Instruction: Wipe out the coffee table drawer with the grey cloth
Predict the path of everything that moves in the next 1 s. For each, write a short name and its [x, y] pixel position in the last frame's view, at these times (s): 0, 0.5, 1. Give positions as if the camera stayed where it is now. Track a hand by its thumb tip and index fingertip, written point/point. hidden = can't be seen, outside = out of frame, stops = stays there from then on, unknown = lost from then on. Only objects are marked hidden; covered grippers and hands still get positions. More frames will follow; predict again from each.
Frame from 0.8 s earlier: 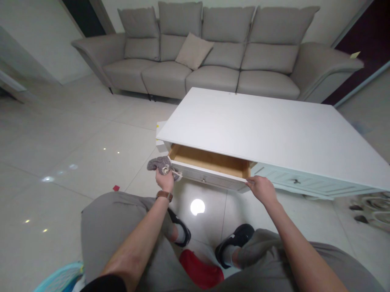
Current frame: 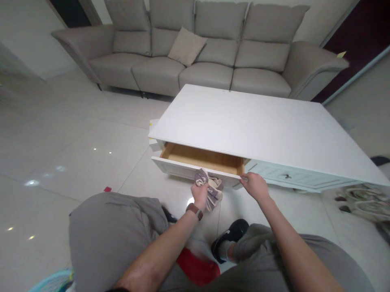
grey patterned cloth: [211, 184] [228, 192] [223, 193]

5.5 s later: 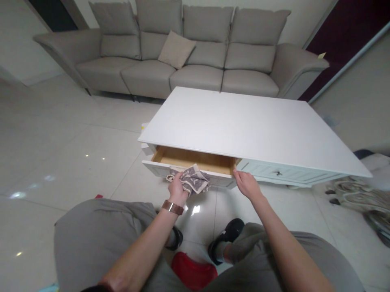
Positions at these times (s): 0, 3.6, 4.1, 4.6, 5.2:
grey patterned cloth: [192, 179] [172, 186] [149, 156] [135, 145] [191, 173]
white drawer with wooden interior: [192, 165] [190, 171] [190, 171] [188, 171] [99, 182]
left hand: [185, 171]/[183, 172] [162, 178]/[157, 178] [146, 164]/[144, 159] [130, 139]/[127, 133] [183, 148]/[185, 143]
right hand: [234, 171]/[235, 180] [230, 173]/[234, 178] [229, 174]/[232, 179] [229, 176]/[231, 179] [199, 168]/[202, 157]

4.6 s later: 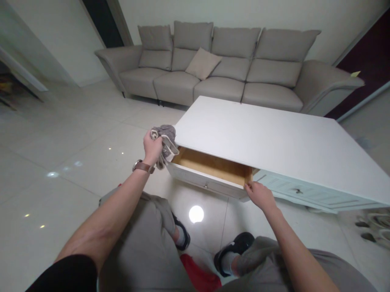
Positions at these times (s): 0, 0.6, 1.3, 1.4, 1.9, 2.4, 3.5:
grey patterned cloth: [165, 144] [216, 175] [241, 129] [241, 141] [241, 148] stops
white drawer with wooden interior: [209, 174] [165, 167] [165, 167] [165, 167] [191, 167] [202, 163] [206, 153]
left hand: [163, 138]/[162, 133] [210, 151]/[212, 147] [183, 152]/[187, 151] [183, 156]/[187, 156] [180, 170]/[182, 174] [181, 163]/[187, 144] [188, 148]/[189, 144]
right hand: [246, 184]/[247, 188] [228, 169]/[229, 161] [252, 130]/[250, 129] [251, 141]/[250, 141] [232, 168]/[237, 173] [233, 179]/[249, 164] [242, 167]/[252, 165]

